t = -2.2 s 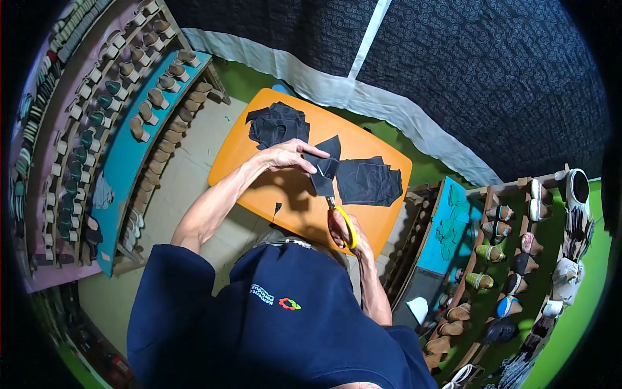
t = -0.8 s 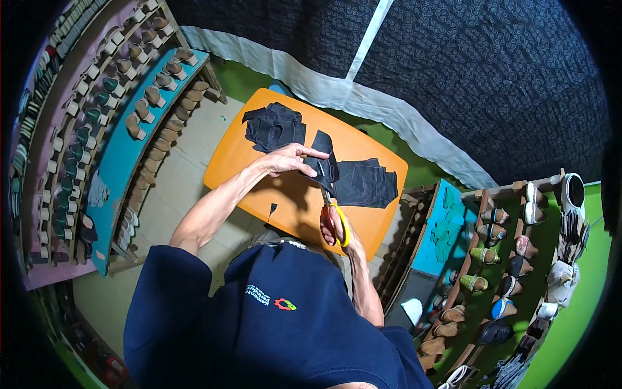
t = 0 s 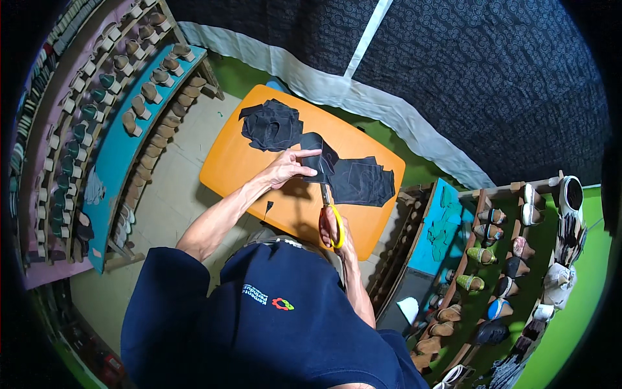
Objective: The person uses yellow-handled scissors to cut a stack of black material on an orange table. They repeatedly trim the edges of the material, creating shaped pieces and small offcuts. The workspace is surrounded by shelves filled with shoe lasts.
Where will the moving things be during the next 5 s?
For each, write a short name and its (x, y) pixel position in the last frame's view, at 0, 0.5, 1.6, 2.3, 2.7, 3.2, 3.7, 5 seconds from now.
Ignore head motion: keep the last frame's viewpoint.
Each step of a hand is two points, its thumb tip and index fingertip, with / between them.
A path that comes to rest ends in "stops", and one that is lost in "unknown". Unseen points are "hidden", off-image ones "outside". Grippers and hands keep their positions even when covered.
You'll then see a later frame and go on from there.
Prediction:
yellow-handled scissors: (329, 207) (317, 217) (318, 216) (318, 213) (320, 212) (319, 211) (320, 208) (355, 167)
black fabric piece: (318, 158) (310, 184) (315, 189) (318, 190) (318, 191) (320, 190) (319, 188) (315, 168)
left hand: (314, 174)/(322, 153) (307, 196)/(310, 177) (310, 200)/(310, 184) (311, 203)/(311, 184) (312, 205)/(310, 184) (311, 200)/(311, 181) (308, 198)/(307, 178) (297, 176)/(305, 164)
right hand: (328, 208)/(325, 228) (316, 215)/(312, 236) (314, 212)/(312, 233) (315, 207)/(310, 228) (316, 208)/(314, 229) (316, 206)/(314, 228) (315, 204)/(314, 225) (322, 175)/(338, 172)

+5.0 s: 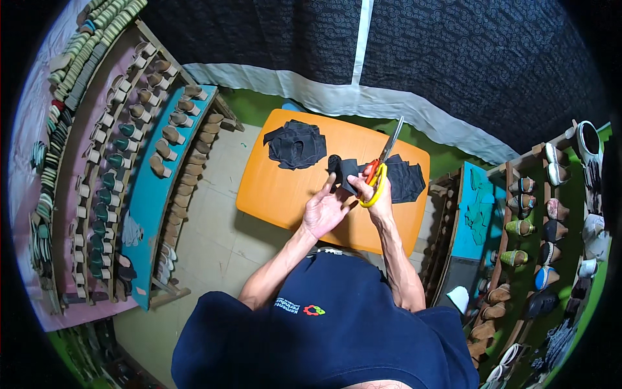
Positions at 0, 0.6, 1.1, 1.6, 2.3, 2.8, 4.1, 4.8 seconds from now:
yellow-handled scissors: (380, 165) (352, 205) (348, 195) (349, 193) (352, 194) (350, 193) (374, 188) (371, 193)
black fabric piece: (344, 173) (338, 142) (337, 155) (338, 153) (335, 153) (338, 163) (339, 174) (339, 192)
left hand: (328, 184)/(334, 172) (337, 152)/(327, 135) (336, 164)/(327, 147) (335, 161)/(326, 143) (330, 160)/(327, 139) (336, 168)/(333, 146) (348, 190)/(352, 174) (344, 197)/(346, 184)
right hand: (351, 178)/(365, 173) (344, 210)/(343, 219) (345, 194)/(338, 208) (344, 195)/(344, 212) (346, 197)/(353, 215) (347, 195)/(345, 212) (369, 186)/(361, 203) (348, 206)/(360, 203)

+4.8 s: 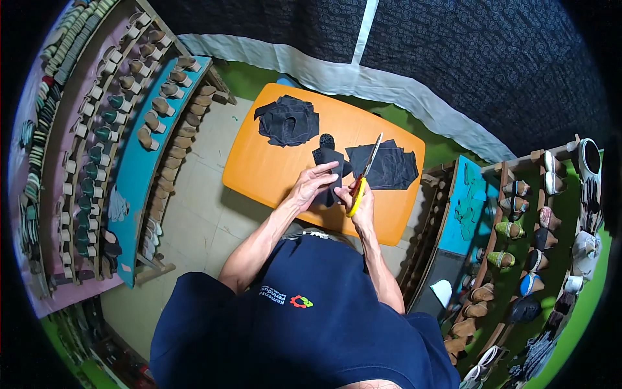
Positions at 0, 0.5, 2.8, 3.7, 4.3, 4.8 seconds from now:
yellow-handled scissors: (363, 178) (350, 191) (343, 186) (347, 181) stops
black fabric piece: (329, 173) (321, 139) (320, 133) (325, 136) stops
left hand: (334, 180)/(338, 165) (330, 148)/(331, 125) (329, 145)/(334, 120) (332, 145)/(336, 122) stops
right hand: (338, 189)/(350, 187) (343, 194)/(342, 207) (333, 193)/(338, 204) (336, 187)/(342, 200) (338, 182)/(342, 194) (338, 182)/(341, 195)

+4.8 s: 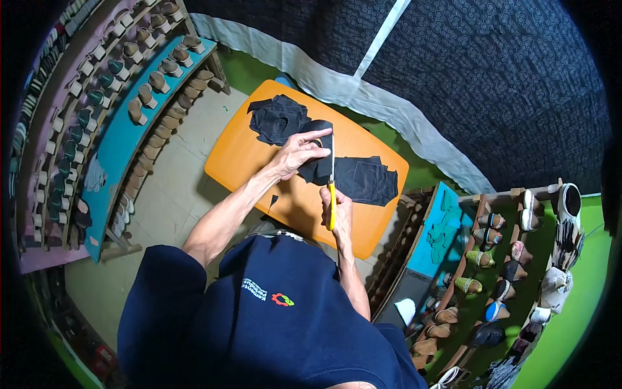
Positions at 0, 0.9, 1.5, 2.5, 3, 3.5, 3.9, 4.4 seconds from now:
yellow-handled scissors: (331, 185) (334, 181) (348, 181) (333, 189) (318, 198) (321, 219) (323, 238) (330, 231)
black fabric piece: (318, 145) (322, 148) (319, 165) (322, 160) (293, 166) (280, 120) (289, 133) (285, 139)
left hand: (326, 156)/(329, 132) (329, 164)/(331, 138) (316, 155)/(315, 137) (329, 159)/(329, 143) (297, 165)/(297, 149) (288, 132)/(280, 108) (289, 140)/(290, 128) (282, 139)/(277, 134)
right hand: (321, 188)/(322, 202) (324, 182)/(326, 198) (333, 180)/(331, 190) (322, 192)/(325, 206) (309, 202)/(314, 221) (313, 224)/(324, 242) (315, 242)/(331, 249) (322, 235)/(338, 244)

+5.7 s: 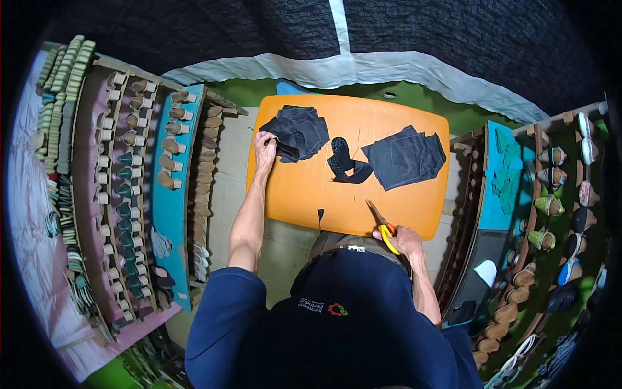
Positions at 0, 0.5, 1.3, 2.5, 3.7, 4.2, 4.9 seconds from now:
yellow-handled scissors: (383, 227) (381, 232) (376, 208) (349, 192) (358, 198) (358, 191) (357, 190)
black fabric piece: (284, 145) (295, 136) hidden hidden hidden hidden hidden
black fabric piece with patterned underside: (345, 165) (349, 164) (340, 139) (322, 150) (328, 150) (336, 154) (329, 151)
left hand: (275, 140)/(277, 137) (358, 180)/(358, 173) (336, 146)/(328, 129) (328, 158)/(316, 138) (328, 157)/(322, 138) (339, 164)/(332, 144) (342, 161)/(336, 145)
right hand: (376, 235)/(395, 236) (374, 242)/(394, 240) (365, 222)/(377, 218) (344, 197)/(343, 209) (350, 204)/(358, 217) (354, 196)/(356, 210) (350, 194)/(357, 210)

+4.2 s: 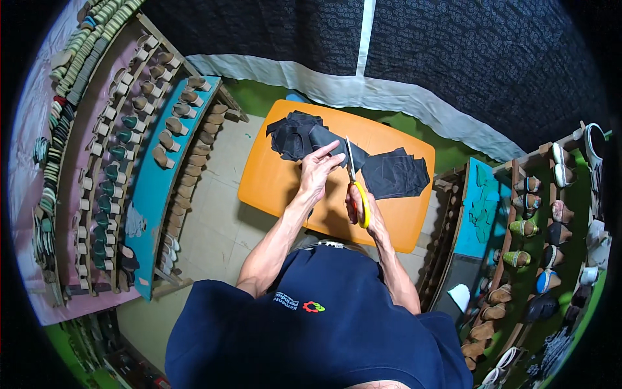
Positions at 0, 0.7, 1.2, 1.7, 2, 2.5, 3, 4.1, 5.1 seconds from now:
yellow-handled scissors: (355, 184) (355, 183) (381, 181) (362, 184) (358, 206) (357, 201) (357, 200) (360, 192) (361, 189)
black fabric piece with patterned underside: (341, 149) (335, 145) (346, 180) (339, 174) (326, 151) (329, 152) (329, 150) (336, 155) (341, 165)
left hand: (342, 157)/(337, 143) (345, 156)/(341, 143) (347, 189)/(355, 163) (344, 168)/(341, 156) (341, 159)/(337, 133) (344, 162)/(340, 134) (343, 158)/(340, 132) (347, 161)/(344, 139) (348, 167)/(347, 147)
right hand: (352, 185)/(350, 203) (348, 184)/(351, 202) (361, 181)/(367, 185) (343, 192)/(352, 195) (349, 210)/(352, 218) (345, 208)/(353, 218) (345, 208)/(356, 219) (349, 199)/(356, 212) (350, 191)/(354, 205)

